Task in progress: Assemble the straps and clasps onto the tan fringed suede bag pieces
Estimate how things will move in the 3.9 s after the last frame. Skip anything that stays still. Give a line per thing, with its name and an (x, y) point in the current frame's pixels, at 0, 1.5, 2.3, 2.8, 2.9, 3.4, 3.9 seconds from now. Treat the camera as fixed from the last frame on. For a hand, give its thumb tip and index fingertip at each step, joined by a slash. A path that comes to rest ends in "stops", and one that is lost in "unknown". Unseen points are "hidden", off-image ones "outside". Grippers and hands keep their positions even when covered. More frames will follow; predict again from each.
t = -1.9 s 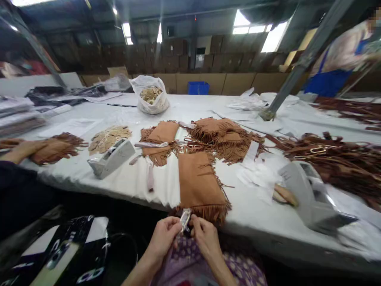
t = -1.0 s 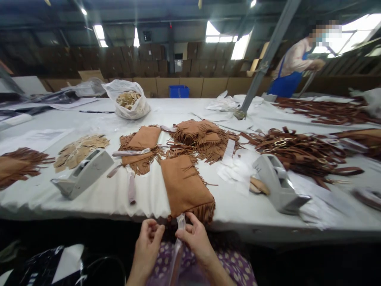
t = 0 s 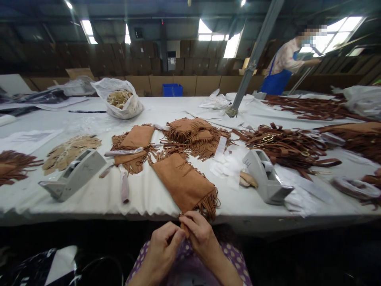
wrapped strap with metal clasp: hidden (193, 233) (196, 230) (199, 226) (199, 225) (198, 226) (194, 230)
left hand: (182, 227)/(184, 235) (199, 217)/(204, 221) (198, 217)/(203, 221) (198, 217)/(202, 221) (199, 216)/(203, 221) (198, 216)/(202, 221) (193, 208)/(194, 208)
right hand: (184, 224)/(177, 219) (239, 187)/(237, 188) (245, 183)/(242, 182) (218, 175)/(216, 175) (219, 175)/(216, 177) (225, 166)/(227, 172) (221, 180)/(220, 178)

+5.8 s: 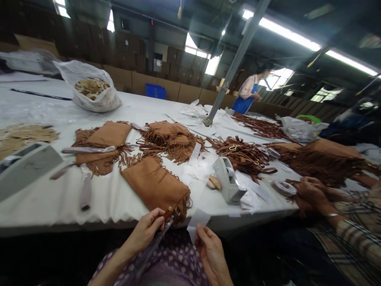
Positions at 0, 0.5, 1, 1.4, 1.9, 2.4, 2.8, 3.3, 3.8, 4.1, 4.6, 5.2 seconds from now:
wrapped strap with metal clasp: (153, 247) (153, 248) (155, 244) (153, 246) (150, 249) (141, 256) (137, 263) (140, 248) (145, 246) (146, 248) (145, 246) (143, 246)
white tissue paper strip: (198, 224) (193, 223) (187, 213) (184, 210) (179, 213) (164, 237) (144, 258) (140, 247) (147, 239) (150, 236) (149, 235) (145, 235)
left hand: (165, 216)/(166, 222) (164, 215)/(165, 221) (166, 216)/(169, 223) (166, 215)/(169, 224) (164, 217)/(167, 218) (142, 215)/(145, 220) (152, 237)/(146, 246) (147, 232)/(147, 236) (149, 220)/(147, 228) (150, 220)/(148, 226) (152, 229)/(151, 238) (151, 228)/(149, 237)
right hand: (197, 225)/(197, 227) (189, 218)/(186, 221) (188, 210)/(189, 209) (184, 206)/(184, 206) (175, 211)/(174, 211) (161, 231)/(157, 224) (158, 245)/(154, 230) (161, 222)/(157, 235) (163, 229)/(160, 241) (156, 227)/(153, 242) (155, 226)/(153, 234) (156, 220)/(156, 236)

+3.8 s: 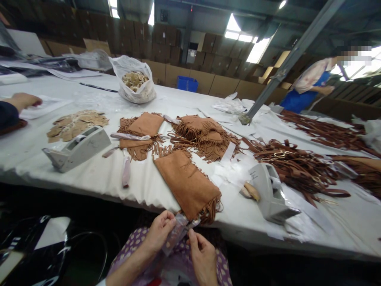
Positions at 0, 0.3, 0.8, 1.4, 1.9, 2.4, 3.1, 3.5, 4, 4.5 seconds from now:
white tissue paper strip: (175, 234) (177, 231) (177, 230) (173, 229) (175, 229) (175, 230) (176, 228) (175, 225) (175, 221) (171, 227)
left hand: (179, 216)/(175, 222) (178, 215)/(175, 220) (182, 226)/(179, 233) (181, 224)/(177, 232) (183, 216)/(176, 228) (185, 214)/(180, 222) (181, 210)/(178, 221) (183, 215)/(175, 222) (180, 214)/(176, 222) (178, 210)/(181, 221)
right hand: (191, 228)/(186, 239) (185, 225)/(179, 237) (184, 223)/(180, 229) (185, 217)/(183, 233) (186, 220)/(181, 231) (187, 217)/(182, 233) (185, 214)/(184, 228) (186, 215)/(182, 229) (182, 215)/(180, 228) (182, 215)/(181, 226)

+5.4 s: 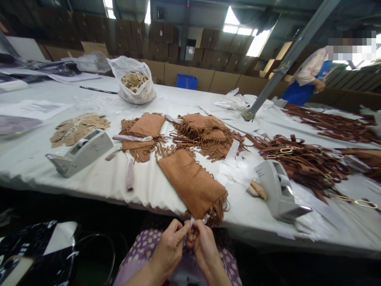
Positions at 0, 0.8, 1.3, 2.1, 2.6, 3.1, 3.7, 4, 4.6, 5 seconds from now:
wrapped strap with metal clasp: (186, 241) (180, 249) (180, 250) (180, 248) (185, 241) (186, 241) (185, 241) (182, 243) stops
white tissue paper strip: (190, 225) (184, 234) (187, 226) stops
piece of clear tape: hidden hidden hidden hidden hidden (300, 201) (307, 227) (295, 229) (186, 230) (183, 228)
left hand: (184, 231)/(194, 225) (157, 237)/(164, 230) (190, 224)/(185, 237) (187, 220)/(180, 234) (189, 227)/(181, 238) (187, 228)/(182, 241) (187, 230)/(182, 242) (187, 228)/(182, 240) (183, 228)/(184, 239) (182, 229)/(182, 240)
right hand: (192, 218)/(189, 226) (191, 216)/(189, 227) (189, 219)/(186, 225) (189, 221)/(187, 235) (218, 220)/(214, 234) (308, 201)/(303, 206) (313, 219)/(306, 222) (307, 229)/(303, 235) (187, 230)/(186, 237) (185, 225)/(185, 236)

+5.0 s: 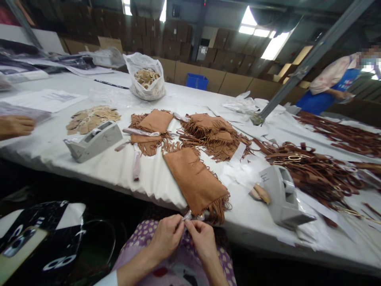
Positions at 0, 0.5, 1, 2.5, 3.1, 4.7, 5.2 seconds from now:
tan fringed suede bag: (196, 180) (196, 180) (196, 180) (195, 183) (188, 187) (151, 115) (151, 115)
wrapped strap with metal clasp: (183, 234) (181, 235) (179, 236) (183, 232) hidden (148, 139) (148, 139)
tan fringed suede bag: (204, 122) (204, 122) (204, 122) (204, 122) (204, 122) (204, 122) (211, 122)
left hand: (183, 221)/(182, 232) (184, 213)/(183, 228) (182, 218)/(182, 230) (187, 222)/(189, 219) (177, 203)/(173, 204) unknown
right hand: (186, 218)/(186, 229) (185, 218)/(184, 227) (194, 227)/(197, 219) (215, 212)/(217, 205) (207, 204)/(204, 198) unknown

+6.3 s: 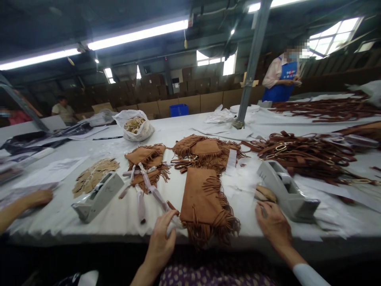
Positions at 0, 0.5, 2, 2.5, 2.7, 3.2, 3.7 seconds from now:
wrapped strap with metal clasp: (160, 199) (181, 227) (195, 259) (192, 265) (189, 265) (175, 274) (175, 277)
left hand: (174, 228)/(179, 211) (180, 229)/(177, 235) (188, 212)/(191, 214) (178, 215)/(192, 227) (187, 233)/(191, 239) (188, 232)/(185, 239) (188, 236)/(188, 247)
right hand: (258, 205)/(257, 202) (208, 218)/(205, 211) (200, 277)/outside unknown

